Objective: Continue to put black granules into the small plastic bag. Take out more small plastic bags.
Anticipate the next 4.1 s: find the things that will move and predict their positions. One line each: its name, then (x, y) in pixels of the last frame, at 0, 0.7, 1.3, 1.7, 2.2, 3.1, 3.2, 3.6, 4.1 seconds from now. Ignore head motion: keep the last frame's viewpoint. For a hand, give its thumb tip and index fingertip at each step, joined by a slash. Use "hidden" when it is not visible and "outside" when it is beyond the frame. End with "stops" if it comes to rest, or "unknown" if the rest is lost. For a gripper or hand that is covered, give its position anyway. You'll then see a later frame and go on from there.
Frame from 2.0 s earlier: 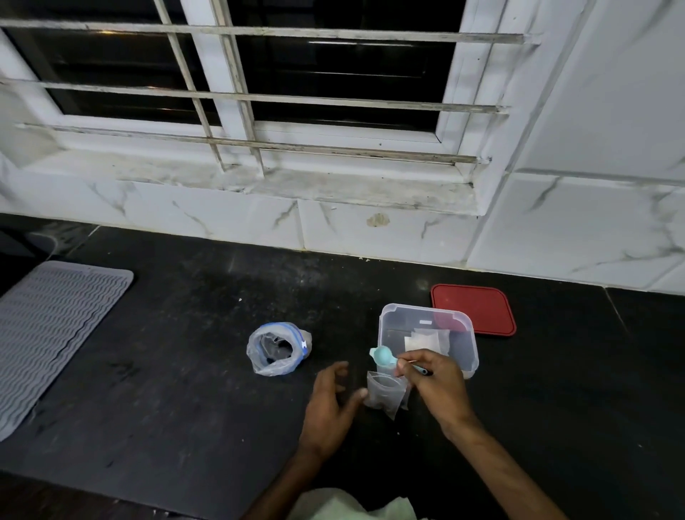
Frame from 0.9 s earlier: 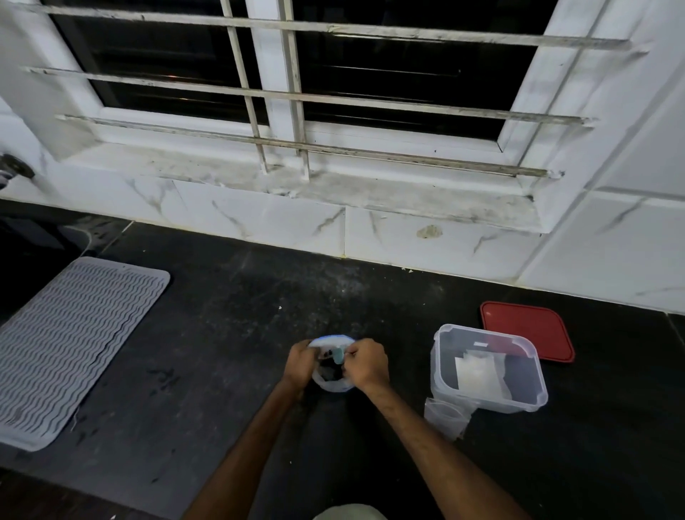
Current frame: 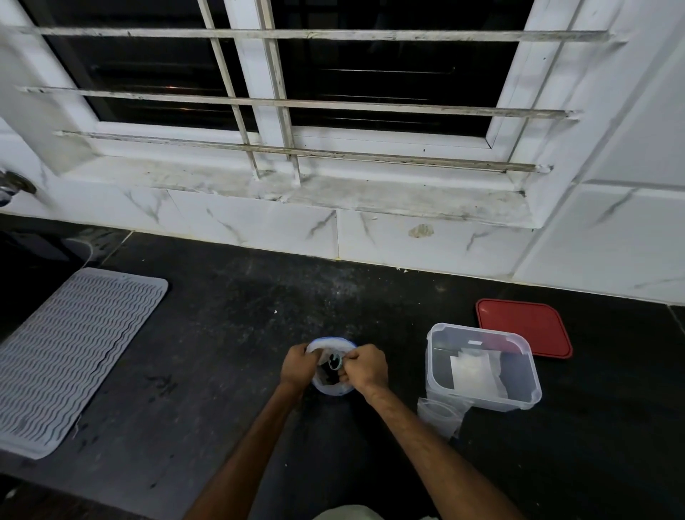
light blue measuring scoop: (337, 361) (336, 366) (338, 364) (349, 361) (468, 404) (446, 414) (448, 409) (565, 381) (568, 414)
small clear plastic bag: (441, 416) (441, 416) (441, 416) (441, 416) (446, 426) (444, 430) (444, 429) (449, 426) (479, 422)
left hand: (321, 352)/(324, 356) (316, 357)/(319, 348) (309, 358)/(310, 347) (311, 357)/(292, 338) (436, 436)/(433, 411) (432, 440)/(432, 410) (434, 439)/(432, 409) (428, 415)/(432, 415) (460, 402)/(463, 404)
right hand: (347, 363)/(338, 371) (343, 367)/(344, 371) (348, 364)/(343, 368) (362, 361)/(355, 360) (483, 407)/(476, 404) (454, 417)/(447, 401) (460, 413)/(450, 400) (574, 396)/(574, 386) (580, 419)/(594, 416)

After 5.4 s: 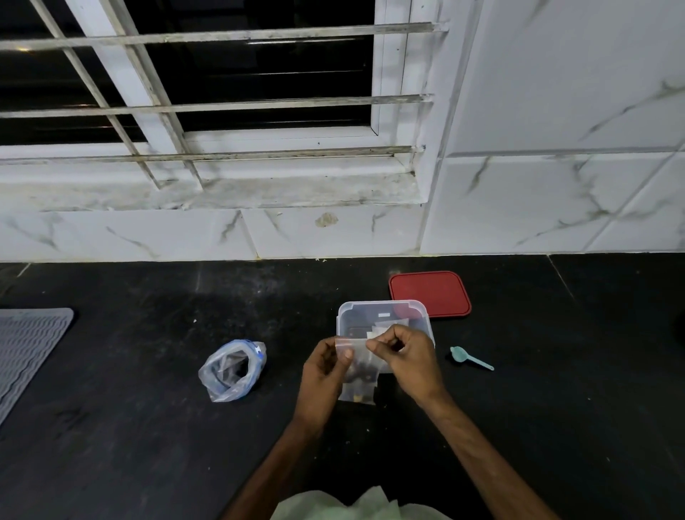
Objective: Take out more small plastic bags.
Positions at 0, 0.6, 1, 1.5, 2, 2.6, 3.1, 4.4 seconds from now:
small clear plastic bag: (360, 370) (358, 387) (357, 384) (359, 378) stops
small clear plastic bag: hidden hidden hidden hidden hidden (381, 325) (363, 303) (352, 306)
left hand: (352, 353)/(354, 348) (348, 395)/(347, 390) (346, 385)/(340, 376) (353, 387)/(345, 365) (334, 329)/(330, 313) (343, 334)/(334, 326) (341, 313)/(329, 313) (345, 308)/(341, 322)
right hand: (368, 343)/(376, 350) (365, 393)/(367, 394) (362, 388)/(371, 379) (372, 377)/(379, 376) (383, 344)/(393, 322) (382, 333)/(381, 329) (379, 313)/(377, 308) (360, 310)/(354, 301)

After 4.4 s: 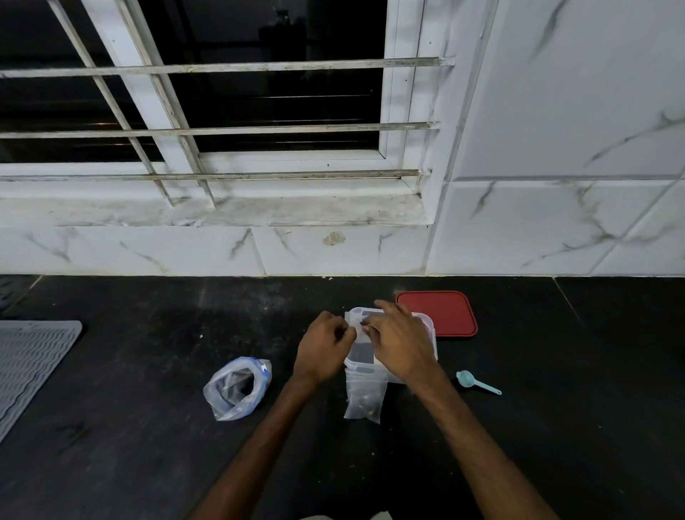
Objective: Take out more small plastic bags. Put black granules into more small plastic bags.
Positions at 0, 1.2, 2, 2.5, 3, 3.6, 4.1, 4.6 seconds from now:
light blue measuring scoop: (474, 382) (474, 382) (474, 382) (471, 381) (472, 364) (470, 333) (465, 319) (428, 315)
small clear plastic bag: (360, 326) (362, 337) (338, 357) (350, 397) (351, 408) (369, 423) (368, 415) (387, 434)
left hand: (353, 328)/(348, 342) (372, 347)/(366, 313) (368, 356)/(349, 347) (377, 407)/(350, 386) (379, 426)/(346, 390) (385, 437)/(351, 395) (363, 415)/(360, 414) (349, 410)/(344, 408)
right hand: (367, 330)/(361, 321) (360, 345)/(362, 321) (358, 330)/(351, 333) (469, 401)/(478, 378) (471, 377)/(477, 377) (466, 344)/(473, 343) (459, 329)/(466, 326) (424, 328)/(429, 325)

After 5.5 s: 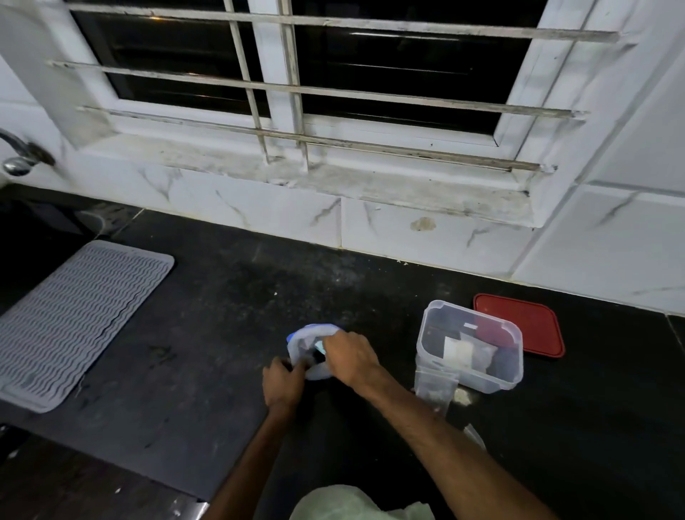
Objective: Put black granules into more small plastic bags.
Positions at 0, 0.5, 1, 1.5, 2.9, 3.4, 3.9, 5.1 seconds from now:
light blue measuring scoop: (320, 346) (338, 348) (339, 348) (336, 348) (339, 355) (422, 375) (532, 412) (490, 376)
blue-zip bag of black granules: (310, 351) (320, 349) (321, 348) (325, 348) (324, 352) (321, 363) stops
small clear plastic bag: (474, 436) (474, 436) (474, 436) (474, 436) (474, 436) (474, 436) (483, 446) (458, 392)
left hand: (304, 358)/(296, 373) (306, 359)/(293, 335) (315, 353)/(311, 350) (319, 358)/(325, 355) (316, 347)/(295, 338) (378, 387)/(370, 370) (490, 458)/(469, 415) (458, 396)/(442, 348)
right hand: (328, 358)/(330, 350) (346, 352)/(347, 348) (342, 350)/(346, 353) (339, 352)/(338, 355) (348, 357)/(342, 365) (432, 381)/(425, 389) (538, 416)/(528, 420) (496, 383)/(492, 371)

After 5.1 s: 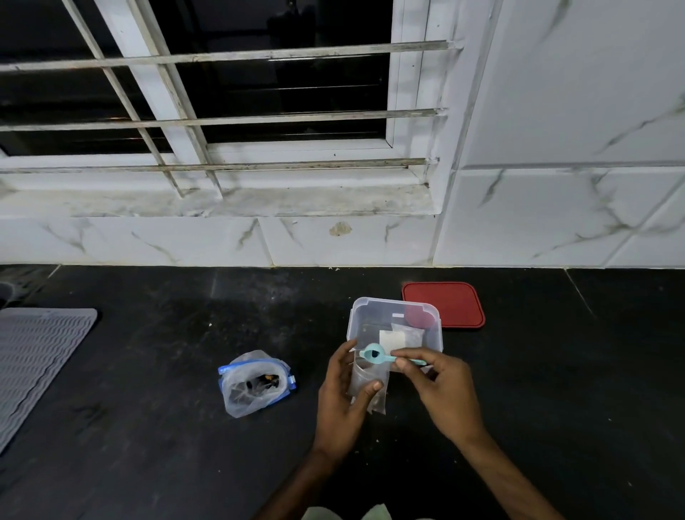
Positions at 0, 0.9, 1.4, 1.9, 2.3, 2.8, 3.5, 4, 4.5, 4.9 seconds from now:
light blue measuring scoop: (382, 357) (372, 351) (382, 350) (371, 353) (287, 388) (245, 375) (260, 359) (272, 360) (273, 356) (274, 365)
blue-zip bag of black granules: (255, 384) (255, 384) (255, 384) (255, 384) (239, 377) (255, 370) (254, 367) (259, 366) (259, 363) (259, 368)
small clear plastic bag: (367, 380) (362, 372) (356, 380) (357, 392) (346, 391) (331, 390) stops
left hand: (374, 383)/(353, 341) (371, 372)/(348, 336) (370, 390)/(348, 352) (384, 406)/(350, 369) (246, 386)/(204, 374) (237, 366)/(229, 358) (239, 372)/(227, 364) (250, 368)/(238, 362) (252, 363)/(241, 354) (247, 368)/(242, 355)
right hand: (398, 363)/(392, 352) (389, 359)/(384, 348) (392, 367)/(385, 359) (385, 367)/(380, 360) (294, 388)/(291, 387) (251, 370)/(252, 373) (274, 359)/(273, 354) (279, 358)/(278, 367) (279, 362)/(282, 359) (281, 366)/(280, 374)

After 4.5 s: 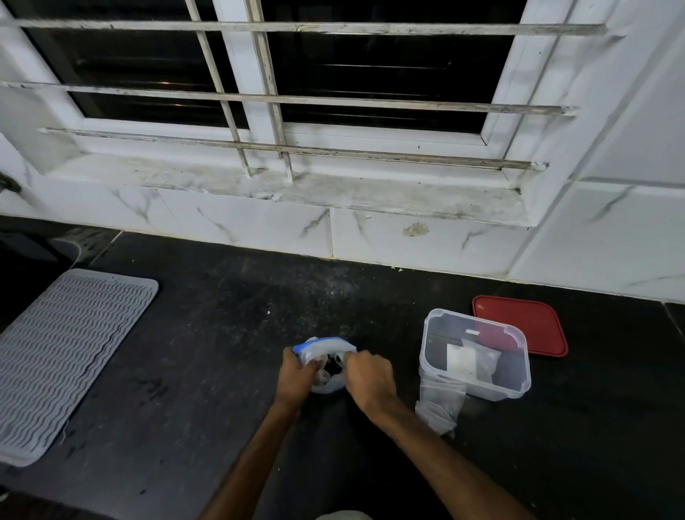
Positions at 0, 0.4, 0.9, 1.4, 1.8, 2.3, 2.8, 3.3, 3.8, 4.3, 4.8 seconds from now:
light blue measuring scoop: (340, 359) (340, 369) (359, 372) (462, 405) (446, 421) (448, 414) (373, 384) (335, 355) (336, 363) (334, 361) (339, 364)
small clear plastic bag: (436, 416) (436, 416) (436, 416) (445, 432) (445, 432) (446, 434) (437, 427) stops
left hand: (318, 364)/(307, 352) (314, 368)/(307, 353) (307, 364)/(274, 341) (449, 455)/(429, 420) (444, 450)/(429, 427) (448, 457)/(429, 419) (322, 390)/(287, 377) (316, 371)/(314, 364) (317, 371)/(314, 360) (314, 358)/(315, 360) (314, 362)/(307, 355)
right hand: (347, 367)/(348, 363) (348, 371)/(346, 379) (374, 374)/(365, 379) (478, 408)/(470, 413) (457, 428)/(445, 411) (460, 420)/(452, 414) (380, 385)/(373, 379) (349, 358)/(345, 355) (349, 360)/(340, 370) (341, 361)/(339, 367) (348, 362)/(342, 369)

